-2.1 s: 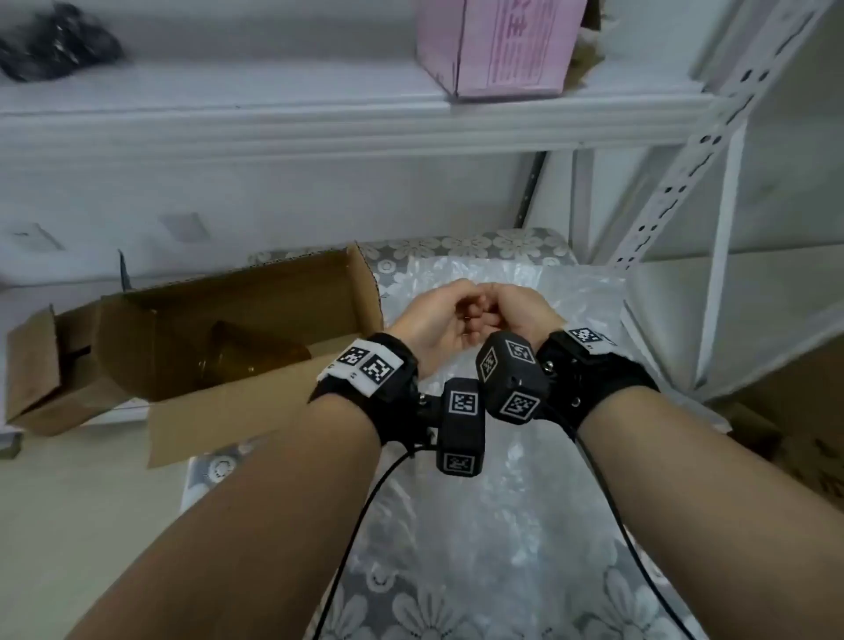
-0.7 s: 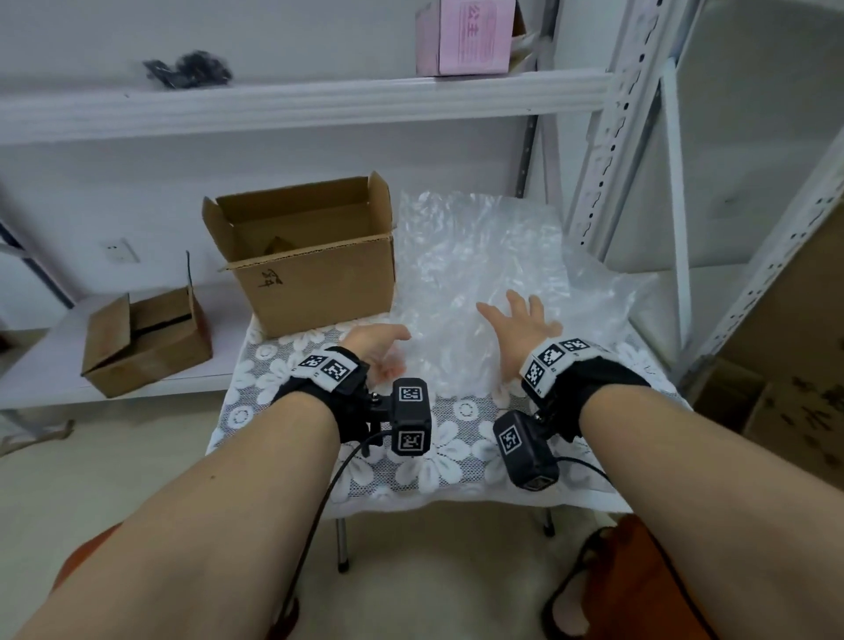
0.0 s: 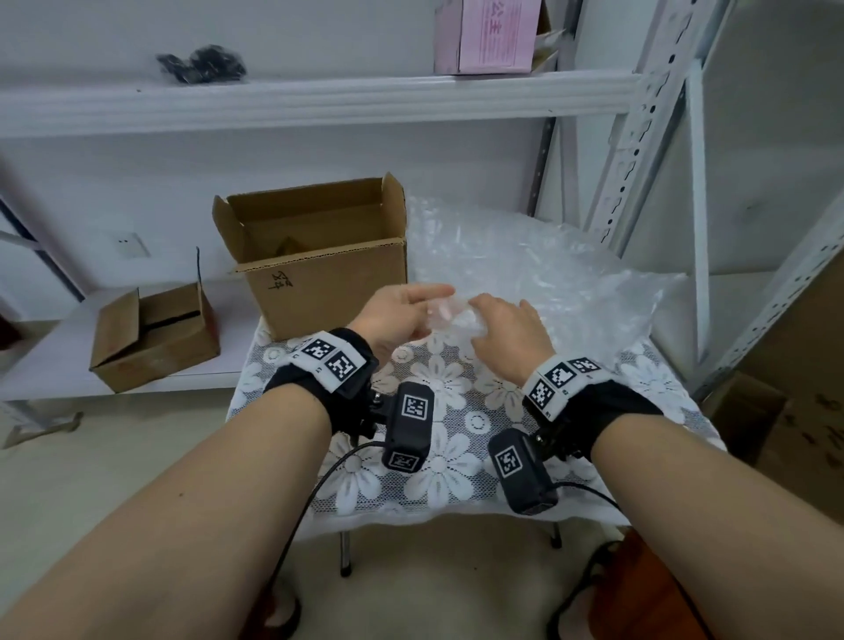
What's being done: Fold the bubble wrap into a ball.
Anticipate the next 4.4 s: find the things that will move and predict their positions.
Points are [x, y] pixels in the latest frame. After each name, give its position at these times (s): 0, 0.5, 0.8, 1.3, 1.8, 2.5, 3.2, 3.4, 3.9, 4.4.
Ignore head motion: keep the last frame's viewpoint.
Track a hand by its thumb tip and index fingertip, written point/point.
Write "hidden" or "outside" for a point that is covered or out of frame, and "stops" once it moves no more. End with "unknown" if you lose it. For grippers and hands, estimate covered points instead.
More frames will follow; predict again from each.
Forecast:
clear bubble wrap sheet: [494, 271] [470, 290] [446, 310] [422, 322] [408, 342] [417, 348] [415, 350] [415, 348] [414, 349] [404, 339]
left hand: [424, 332]/[448, 293] [408, 326]/[401, 333] [373, 330]/[370, 341] [341, 306]/[336, 342] [317, 354]/[301, 369] [421, 397]/[409, 361] [433, 434]/[412, 373] [409, 440]/[410, 372] [347, 428]/[379, 367] [338, 373]/[310, 347]
right hand: [476, 333]/[469, 300] [500, 357]/[485, 358] [529, 335]/[526, 323] [505, 325]/[501, 348] [488, 339]/[506, 366] [497, 351]/[510, 380] [435, 395]/[438, 372] [436, 395]/[451, 367] [488, 406]/[468, 383] [504, 346]/[511, 352]

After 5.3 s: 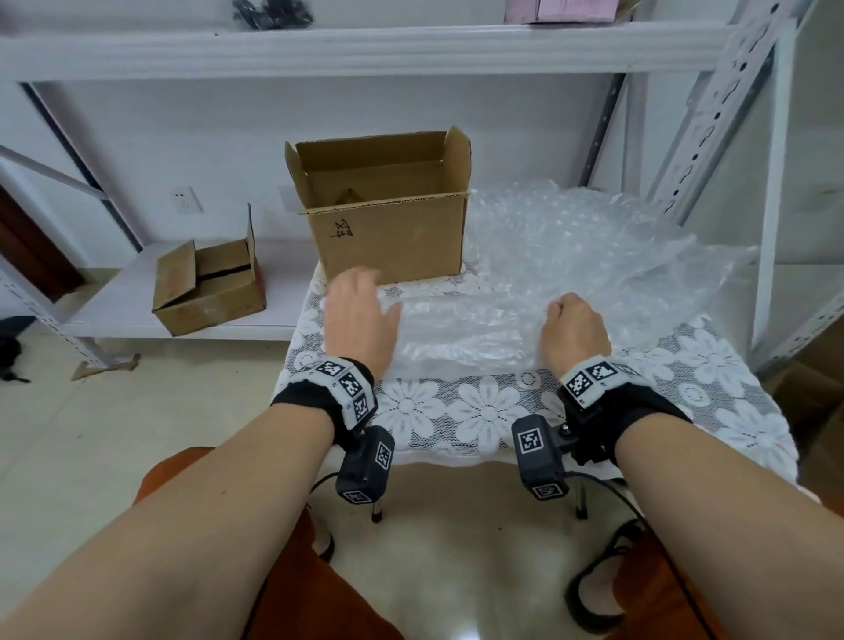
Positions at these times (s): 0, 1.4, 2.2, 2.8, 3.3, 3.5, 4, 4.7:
clear bubble wrap sheet: [462, 333] [405, 339] [459, 356] [481, 347] [455, 347] [454, 344] [473, 343] [442, 336]
left hand: [401, 298]/[377, 271] [385, 346]/[332, 329] [422, 376]/[460, 301] [457, 380]/[457, 313] [474, 370]/[435, 308] [473, 366]/[438, 304] [466, 347]/[461, 318] [465, 330]/[430, 337]
right hand: [560, 301]/[555, 313] [411, 365]/[412, 324] [475, 346]/[455, 349] [519, 338]/[566, 314] [472, 348]/[448, 319] [471, 368]/[451, 317] [489, 331]/[490, 293] [472, 367]/[459, 303]

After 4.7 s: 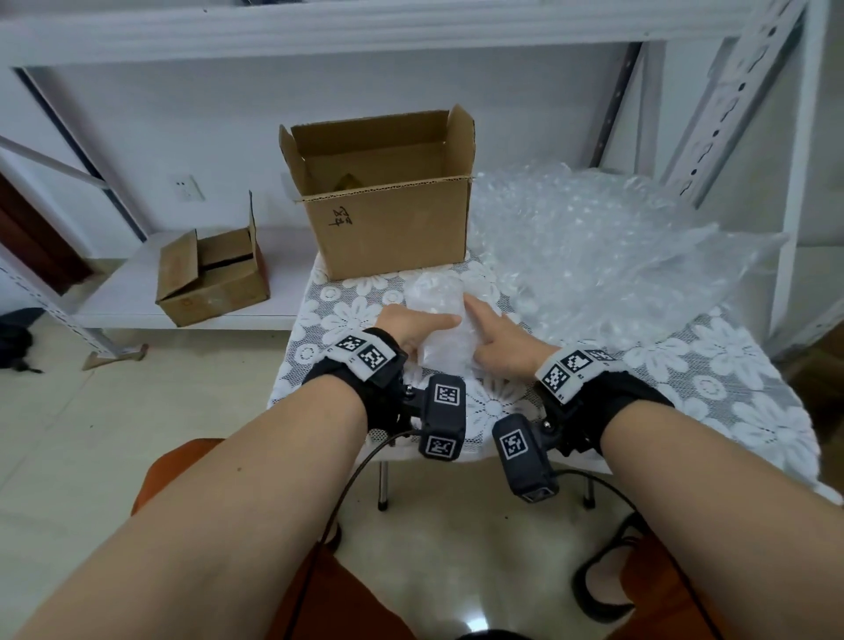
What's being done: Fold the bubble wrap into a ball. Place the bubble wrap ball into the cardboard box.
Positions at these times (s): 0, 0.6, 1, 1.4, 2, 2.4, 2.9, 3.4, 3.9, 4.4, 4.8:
clear bubble wrap sheet: [444, 327] [448, 294] [411, 204] [358, 178] [415, 108] [389, 154] [405, 171] [397, 190] hidden hidden hidden
amber glass cup: [347, 182] [347, 182] [347, 182] hidden hidden hidden hidden [345, 150] [369, 158] [392, 179] [410, 185]
left hand: [468, 321]/[433, 328] [451, 305]/[449, 300] [454, 218]/[461, 220] [357, 160]/[412, 185] [341, 124]/[353, 138] [360, 180]/[351, 200] [367, 181]/[382, 171] [335, 162]/[350, 171] [356, 174]/[371, 180] [361, 188]/[375, 187] [382, 175]/[361, 169]
right hand: [476, 359]/[463, 293] [478, 257]/[507, 236] [440, 241]/[428, 175] [375, 199]/[373, 157] [441, 106]/[443, 85] [428, 144]/[413, 147] [448, 152]/[427, 152] [402, 201]/[411, 201] [410, 183]/[406, 190] [423, 175]/[406, 159] [416, 170]/[406, 175]

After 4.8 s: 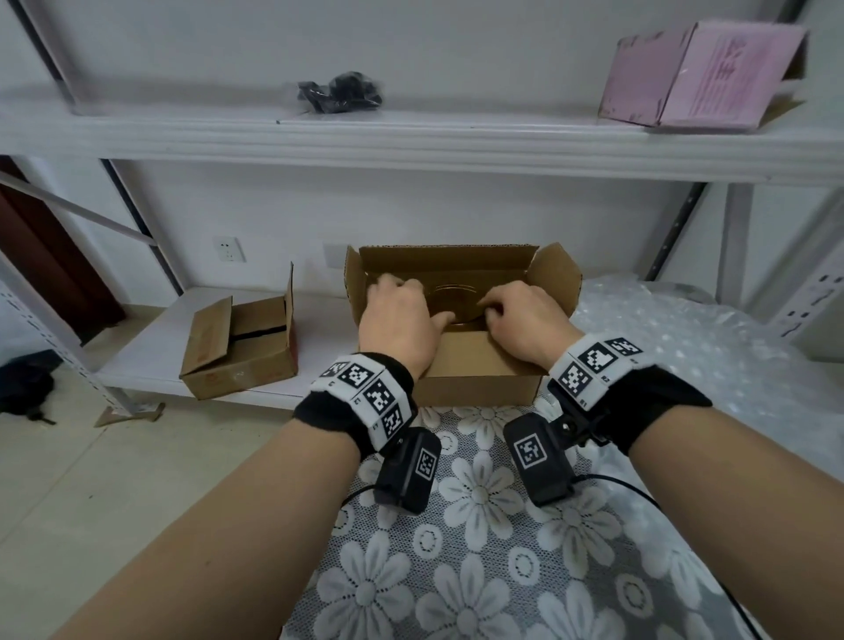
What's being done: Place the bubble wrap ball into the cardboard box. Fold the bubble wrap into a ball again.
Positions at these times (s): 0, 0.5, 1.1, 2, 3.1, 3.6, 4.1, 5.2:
clear large-bubble wrap sheet: hidden hidden hidden [718, 395] [737, 415] [684, 434] [649, 436] [555, 411]
left hand: [450, 309]/[424, 295] [430, 301]/[425, 310] [459, 289]/[464, 283] [569, 442]/[595, 454] [665, 527]/[596, 416] [553, 458]/[559, 472] [497, 405]/[501, 430] [462, 539]/[443, 554]
right hand: [489, 306]/[474, 304] [495, 306]/[480, 299] [513, 293]/[495, 284] [643, 415]/[616, 406] [677, 446]/[684, 466] [667, 496]/[670, 522] [639, 544]/[641, 528] [581, 540]/[560, 522]

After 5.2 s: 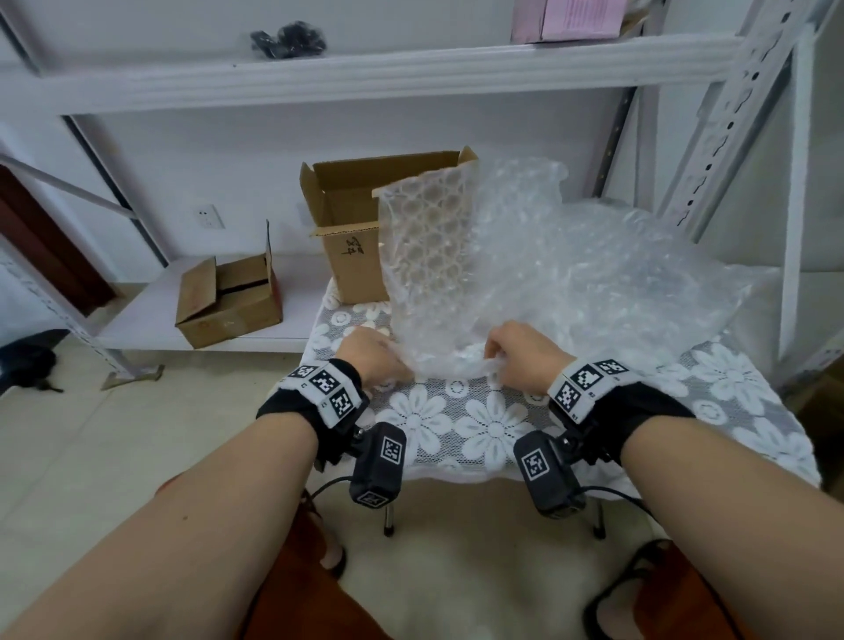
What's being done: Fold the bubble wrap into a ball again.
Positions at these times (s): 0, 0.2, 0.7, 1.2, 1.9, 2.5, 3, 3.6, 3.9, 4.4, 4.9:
clear large-bubble wrap sheet: [468, 264] [482, 266] [484, 275] [476, 281] [481, 295] [482, 297] [477, 297] [476, 305] [470, 325] [476, 315] [475, 313]
left hand: [410, 372]/[393, 376] [411, 322]/[378, 309] [433, 352]/[437, 345] [409, 340]/[412, 344] [464, 365]/[458, 338] [446, 369]/[458, 353] [446, 368]/[453, 349] [445, 354]/[430, 357] [443, 355]/[412, 369] [455, 349]/[452, 343] [435, 360]/[461, 343]
right hand: [501, 367]/[486, 359] [505, 353]/[496, 352] [525, 363]/[521, 364] [526, 343]/[532, 352] [526, 350]/[531, 358] [538, 349]/[542, 339] [490, 369]/[479, 352] [513, 366]/[513, 342] [499, 359]/[518, 359] [505, 348]/[513, 356] [502, 340]/[490, 333]

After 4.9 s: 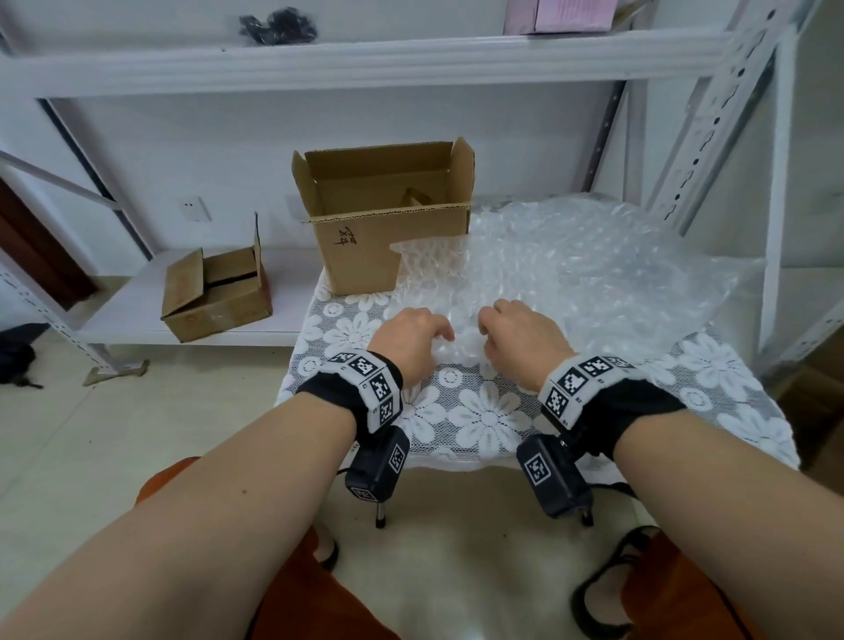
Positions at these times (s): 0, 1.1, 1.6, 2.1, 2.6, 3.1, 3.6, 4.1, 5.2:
clear large-bubble wrap sheet: [468, 303] [466, 325] [469, 332] [470, 334] [469, 337] [470, 340] [473, 356] [476, 351] [474, 322]
left hand: [428, 351]/[454, 334] [442, 346]/[442, 328] [438, 334]/[438, 323] [448, 353]/[451, 337] [441, 353]/[449, 323] [442, 354]/[446, 326] [442, 342]/[445, 333] [458, 338]/[453, 326] [472, 352]/[462, 301]
right hand: [494, 330]/[482, 324] [492, 337]/[491, 343] [510, 344]/[497, 330] [498, 332]/[490, 338] [509, 353]/[487, 332] [500, 349]/[492, 330] [501, 340]/[497, 330] [503, 331]/[494, 328] [485, 349]/[479, 306]

